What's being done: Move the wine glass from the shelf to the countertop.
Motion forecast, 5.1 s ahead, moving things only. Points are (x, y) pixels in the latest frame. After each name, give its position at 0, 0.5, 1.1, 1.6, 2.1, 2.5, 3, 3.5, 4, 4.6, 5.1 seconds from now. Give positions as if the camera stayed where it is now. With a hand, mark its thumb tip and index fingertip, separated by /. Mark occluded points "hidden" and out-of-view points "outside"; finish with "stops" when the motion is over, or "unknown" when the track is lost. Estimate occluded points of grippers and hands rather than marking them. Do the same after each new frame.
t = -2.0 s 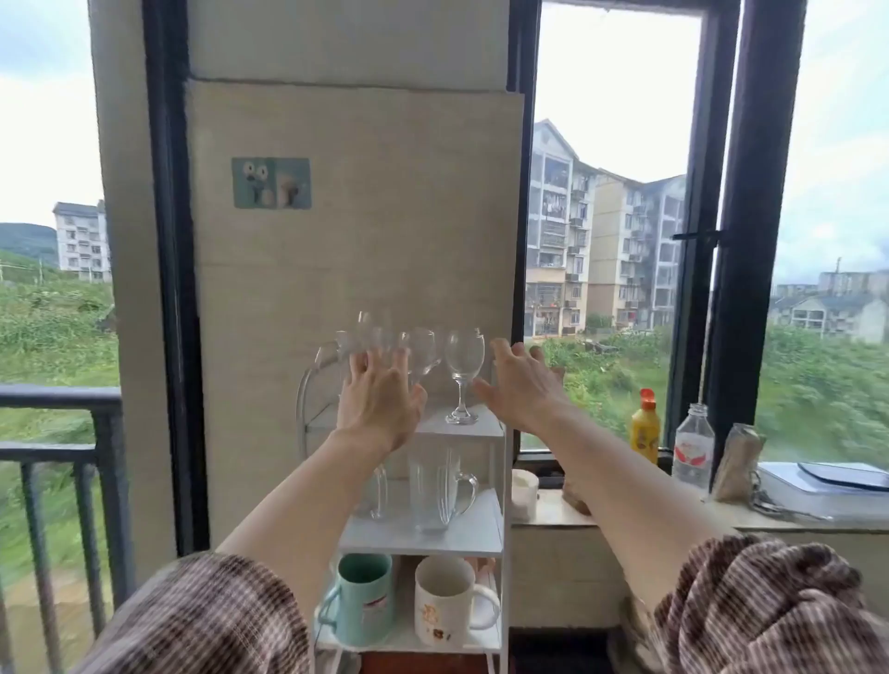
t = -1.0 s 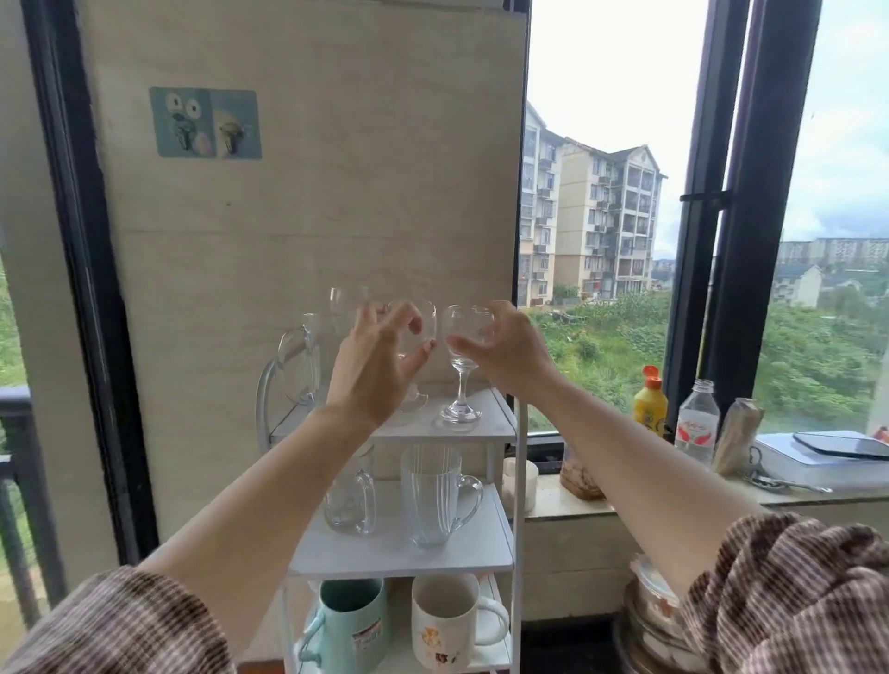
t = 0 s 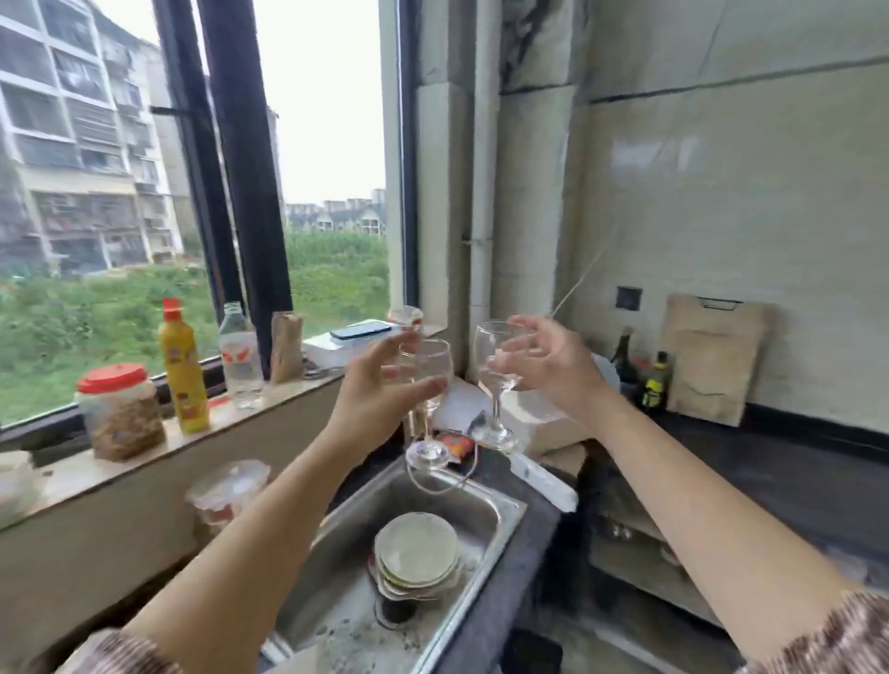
small wine glass: (426, 393) (718, 419) (803, 405) (832, 407) (830, 427) stops
small wine glass: (497, 375) (782, 421) (853, 413) (876, 412) (863, 433) stops
left hand: (446, 385)/(422, 334) (743, 417)/(721, 376) (827, 397)/(808, 372) (854, 403)/(838, 382) (849, 420)/(833, 403) (849, 422)/(840, 406) (847, 423)/(827, 398) (790, 407)/(777, 399) (704, 423)/(685, 412) (548, 531)/(511, 528) (94, 634)/(10, 628)
right hand: (484, 361)/(504, 321) (783, 409)/(785, 378) (851, 401)/(859, 386) (870, 402)/(880, 388) (864, 422)/(870, 412) (862, 427)/(868, 416) (862, 429)/(865, 419) (812, 403)/(813, 397) (716, 422)/(704, 411) (559, 490)/(532, 462) (190, 552)/(162, 506)

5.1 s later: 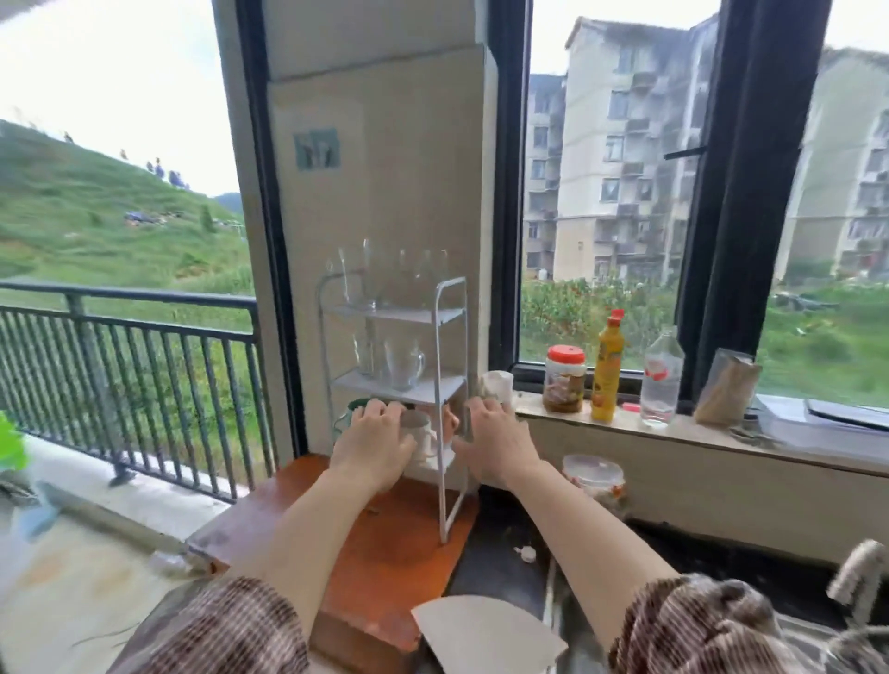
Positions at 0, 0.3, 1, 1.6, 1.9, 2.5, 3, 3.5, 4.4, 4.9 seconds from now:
small wine glass: (408, 275) (408, 275) (408, 275) (408, 264) (398, 233) (531, 308) outside hidden hidden hidden
small wine glass: (436, 275) (436, 275) (436, 275) (435, 266) (431, 237) (589, 303) hidden hidden hidden hidden
left hand: (407, 432)/(401, 410) (382, 342)/(380, 323) (413, 268)/(405, 239) (415, 260)/(404, 233) (409, 234)/(388, 203) (550, 305)/(531, 253) outside unknown
right hand: (454, 436)/(468, 410) (421, 324)/(435, 302) (423, 258)/(444, 238) (418, 256)/(446, 240) (422, 223)/(453, 206) (569, 286)/(620, 258) unknown

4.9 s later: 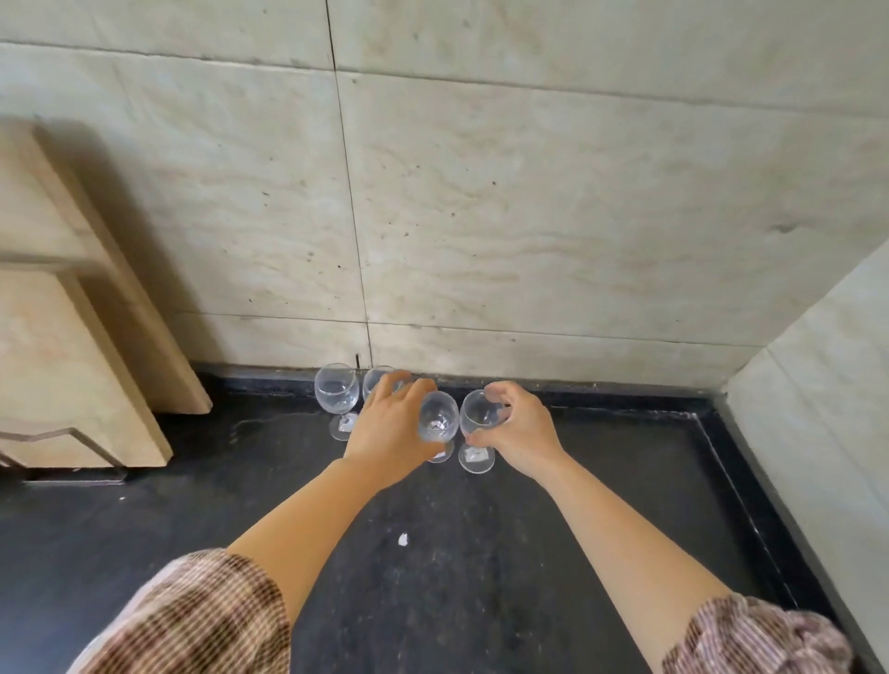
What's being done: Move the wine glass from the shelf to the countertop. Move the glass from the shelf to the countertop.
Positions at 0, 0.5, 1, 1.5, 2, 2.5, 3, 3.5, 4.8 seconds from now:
small wine glass: (438, 422) (432, 406) (431, 402) stops
small wine glass: (481, 422) (471, 405) (469, 402) (475, 406) stops
left hand: (443, 439)/(434, 389) (439, 414)/(430, 370) (437, 411)/(422, 356) (255, 450)/(237, 406) unknown
right hand: (467, 442)/(482, 391) (459, 417)/(470, 376) (457, 418)/(470, 373) (308, 453)/(324, 419) unknown

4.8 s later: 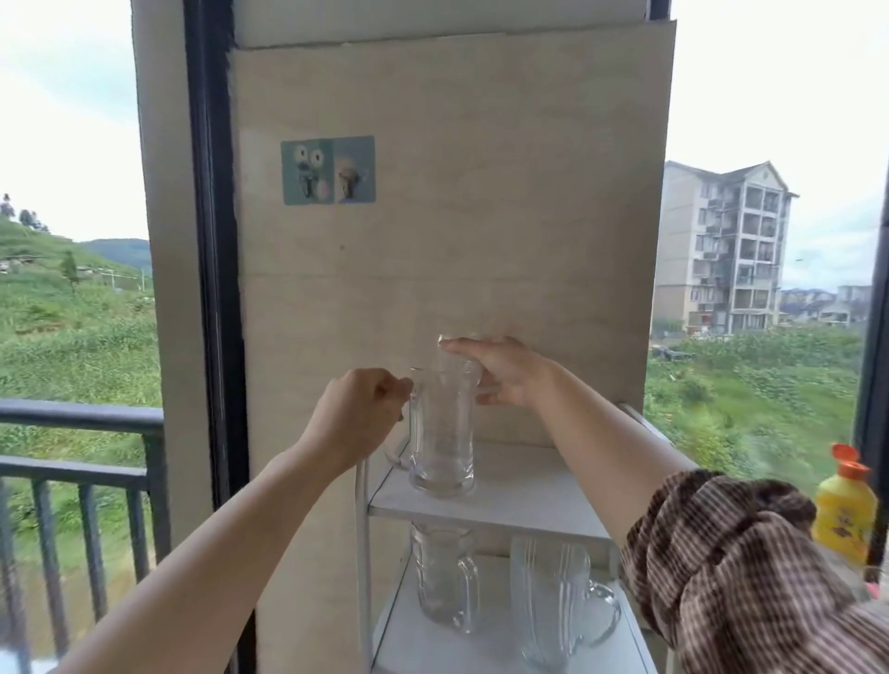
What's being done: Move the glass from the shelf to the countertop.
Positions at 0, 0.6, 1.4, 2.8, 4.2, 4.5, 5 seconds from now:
large wine glass: (461, 372) (560, 354) hidden hidden hidden hidden hidden
tall smooth glass mug: (442, 428) (478, 413) hidden hidden hidden hidden hidden
left hand: (402, 377)/(407, 402) (436, 353)/(441, 383) outside unknown
right hand: (436, 347)/(447, 357) (546, 301)/(552, 316) unknown

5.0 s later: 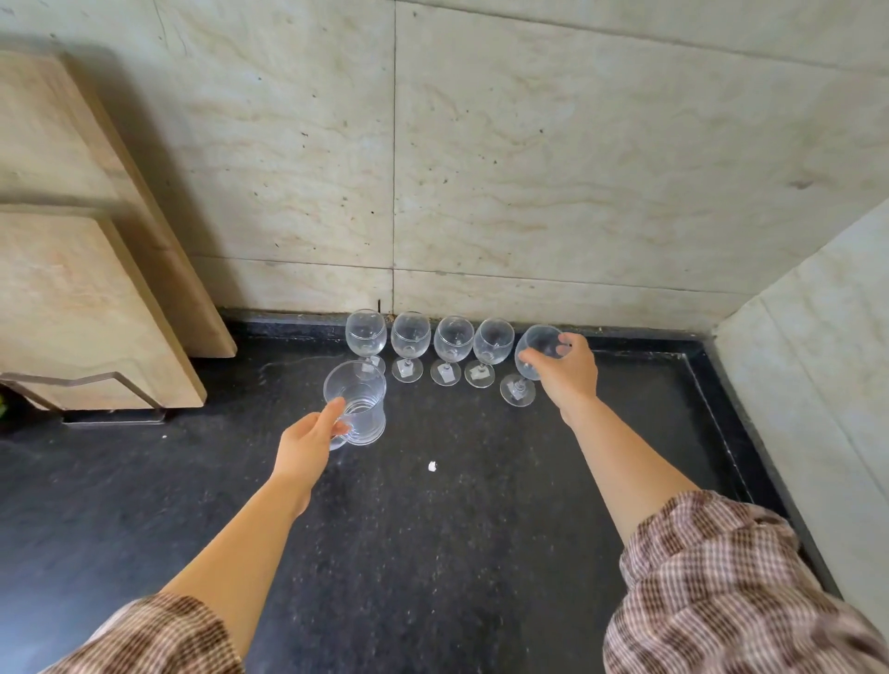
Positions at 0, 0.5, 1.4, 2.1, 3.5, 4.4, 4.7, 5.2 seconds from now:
left hand: (341, 397)/(351, 423) (339, 397)/(337, 427) (327, 409)/(326, 453) unknown
right hand: (522, 350)/(556, 334) (519, 338)/(554, 322) (388, 402)/(400, 373) outside unknown

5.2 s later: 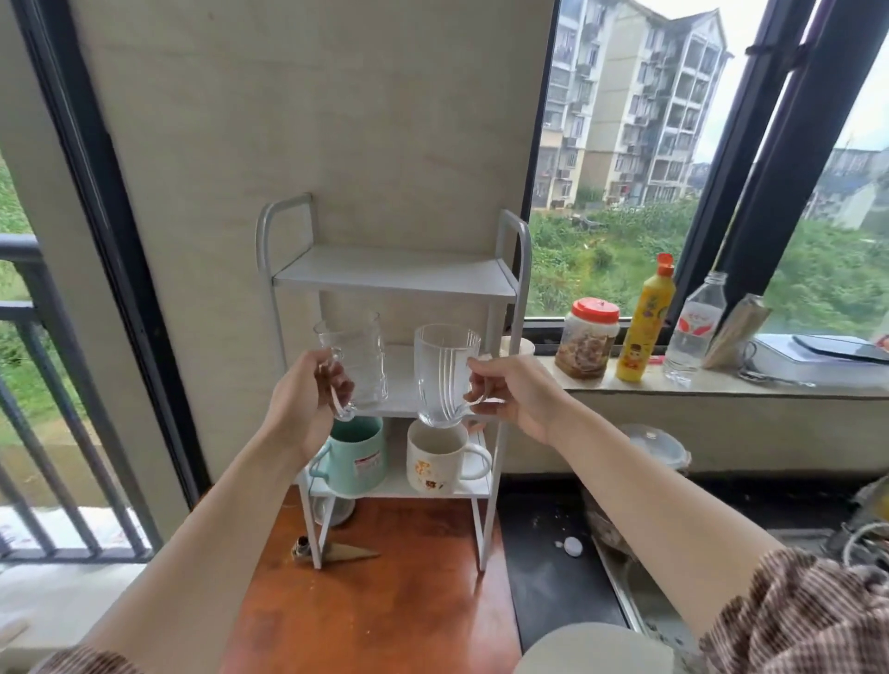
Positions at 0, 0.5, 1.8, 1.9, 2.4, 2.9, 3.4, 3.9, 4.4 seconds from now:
faceted glass mug: (353, 361) (586, 508) hidden hidden hidden hidden hidden hidden hidden
ribbed glass mug: (446, 374) (680, 533) hidden hidden hidden hidden hidden hidden hidden
left hand: (333, 356)/(332, 364) (526, 473)/(530, 502) unknown
right hand: (464, 366)/(468, 381) (692, 500)/(710, 521) unknown

